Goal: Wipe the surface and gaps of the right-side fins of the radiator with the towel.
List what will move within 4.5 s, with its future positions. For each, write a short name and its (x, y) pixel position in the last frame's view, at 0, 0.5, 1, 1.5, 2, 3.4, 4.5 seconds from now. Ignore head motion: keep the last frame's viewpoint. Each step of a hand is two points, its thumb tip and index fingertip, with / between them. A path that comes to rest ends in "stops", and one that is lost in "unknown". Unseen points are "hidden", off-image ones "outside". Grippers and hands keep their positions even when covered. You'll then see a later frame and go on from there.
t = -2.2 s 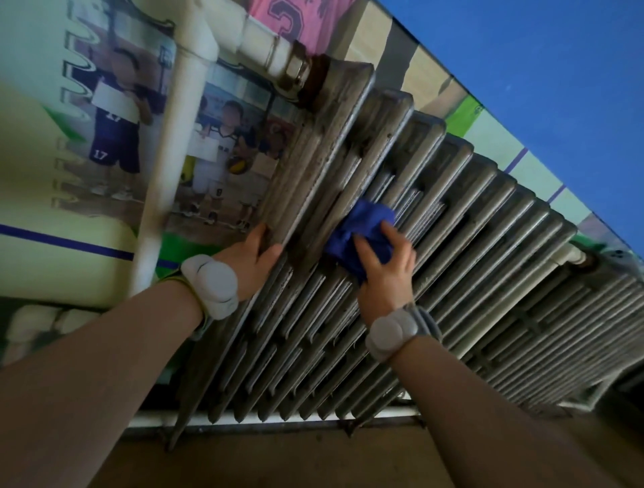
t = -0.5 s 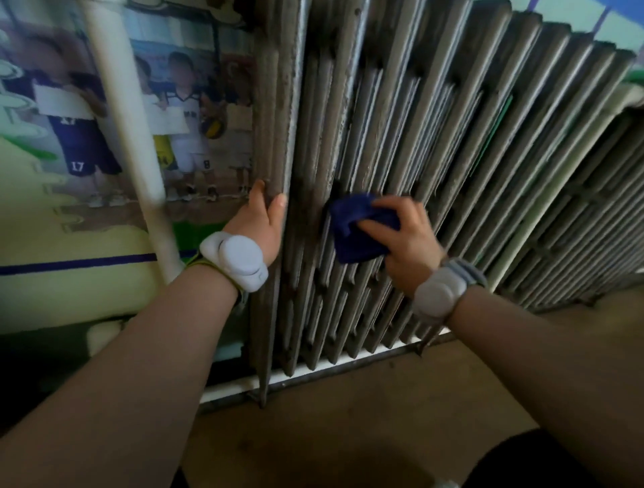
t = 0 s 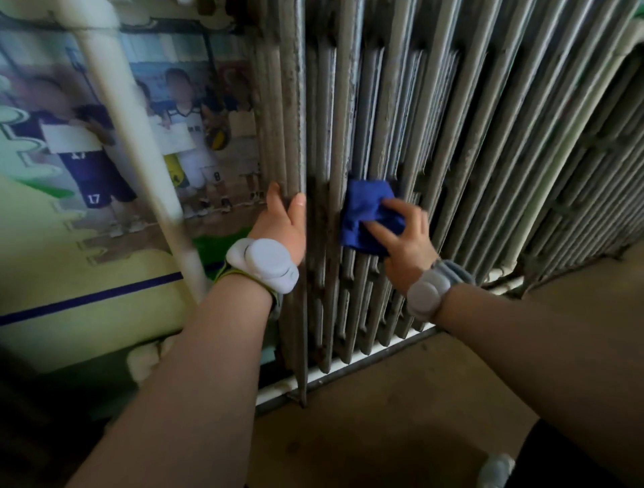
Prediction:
blue towel: (368, 215) (384, 155) (368, 269) (366, 244) (384, 223) (356, 327) (365, 292)
left hand: (295, 191)/(272, 177) (296, 192)/(273, 177) (297, 192)/(274, 179) (297, 193)/(275, 179) (293, 193)/(273, 177) (303, 221)/(276, 195) (298, 230)/(270, 207)
right hand: (381, 236)/(365, 215) (403, 177)/(387, 137) (388, 268)/(362, 258) (374, 260)/(361, 245) (399, 240)/(388, 213) (369, 336)/(356, 327) (378, 312)/(370, 292)

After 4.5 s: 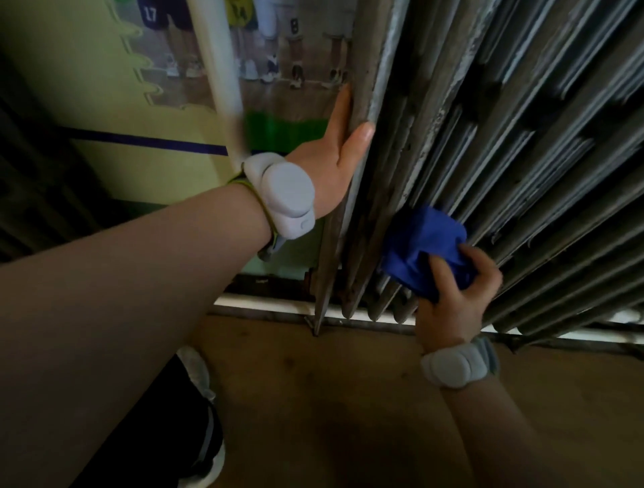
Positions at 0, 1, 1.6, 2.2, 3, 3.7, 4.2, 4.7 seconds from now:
blue towel: (425, 252) (383, 320) (385, 297) outside outside (436, 95) (415, 159) outside
left hand: (364, 126)/(342, 85) (369, 124)/(357, 78) (355, 134)/(356, 81) (348, 85)/(355, 76) (341, 79)/(352, 73) (343, 72)/(357, 59) (337, 75)/(353, 60) (237, 28)/outside
right hand: (430, 283)/(431, 254) (377, 327)/(386, 308) (397, 315)/(400, 284) outside outside (444, 140)/(434, 63) (423, 206)/(406, 142) (480, 61)/outside

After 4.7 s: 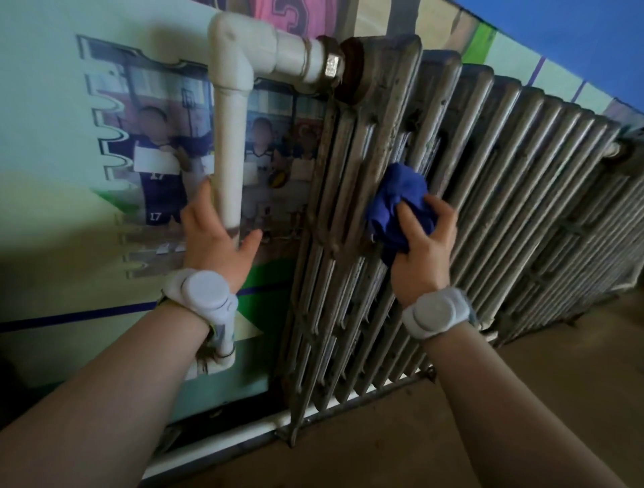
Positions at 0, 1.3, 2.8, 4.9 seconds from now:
blue towel: (399, 208) (357, 350) (345, 351) (330, 416)
left hand: (258, 231)/(212, 181) (243, 248)/(208, 215) (244, 284)/(206, 265) (233, 296)/(192, 283)
right hand: (405, 243)/(397, 200) (364, 365)/(354, 336) (347, 372)/(338, 353) (326, 421)/(323, 394)

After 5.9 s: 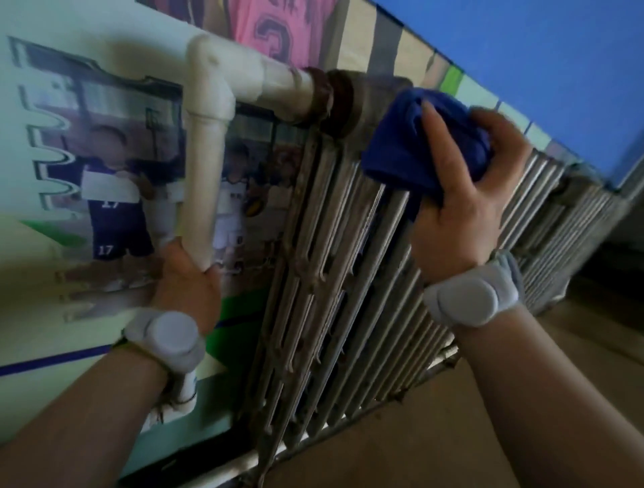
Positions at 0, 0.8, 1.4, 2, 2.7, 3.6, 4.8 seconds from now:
blue towel: (423, 146) (348, 264) (333, 272) (327, 274) (308, 335) (298, 379) (308, 336)
left hand: (216, 260)/(183, 244) (214, 258)/(184, 244) (214, 258)/(183, 243) (213, 256)/(177, 236) (214, 257)/(172, 232) stops
right hand: (439, 173)/(431, 111) (359, 289)/(338, 255) (346, 296)/(327, 275) (308, 312)/(316, 275) (302, 365)/(296, 341) (300, 406)/(291, 381) (304, 348)/(310, 338)

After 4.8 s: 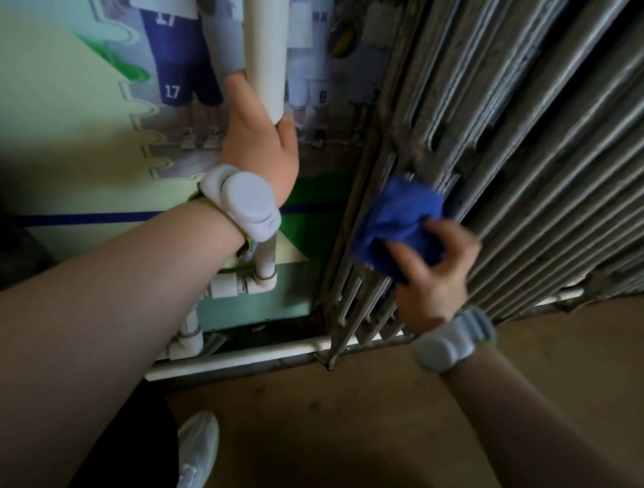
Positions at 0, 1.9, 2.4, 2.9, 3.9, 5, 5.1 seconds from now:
blue towel: (397, 228) hidden hidden (338, 322) outside (440, 59) (425, 89)
left hand: (282, 103)/(236, 72) (273, 221)/(243, 197) (274, 221)/(244, 194) (274, 221)/(243, 192) (278, 148)/(264, 164) (267, 128)/(256, 148) (268, 128)/(264, 156)

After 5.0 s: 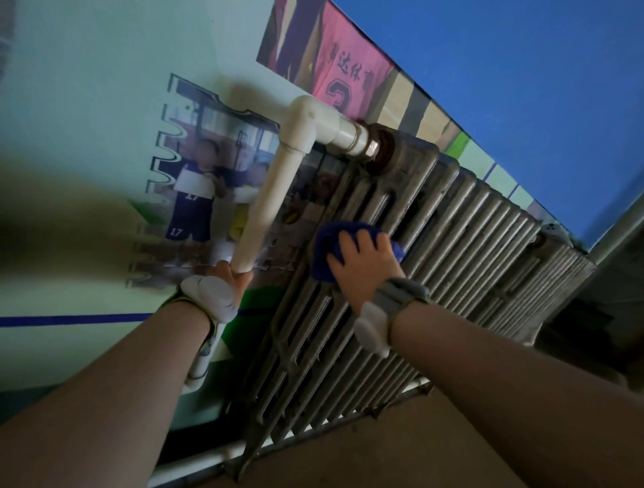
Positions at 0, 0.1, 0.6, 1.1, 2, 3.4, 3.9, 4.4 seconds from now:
blue towel: (347, 249) (340, 259) (321, 252) (340, 197) (329, 284) (312, 260) (292, 338) (284, 369)
left hand: (243, 264)/(227, 272) (242, 262)/(232, 278) (248, 267)/(229, 268) (248, 267)/(228, 269) (235, 280)/(224, 277) (235, 285)/(221, 280) (231, 289)/(222, 285) (232, 294)/(225, 284)
right hand: (337, 264)/(331, 240) (328, 274)/(322, 254) (305, 253)/(312, 239) (320, 206)/(328, 182) (316, 305)/(306, 282) (298, 273)/(295, 261) (275, 353)/(273, 337) (269, 386)/(264, 365)

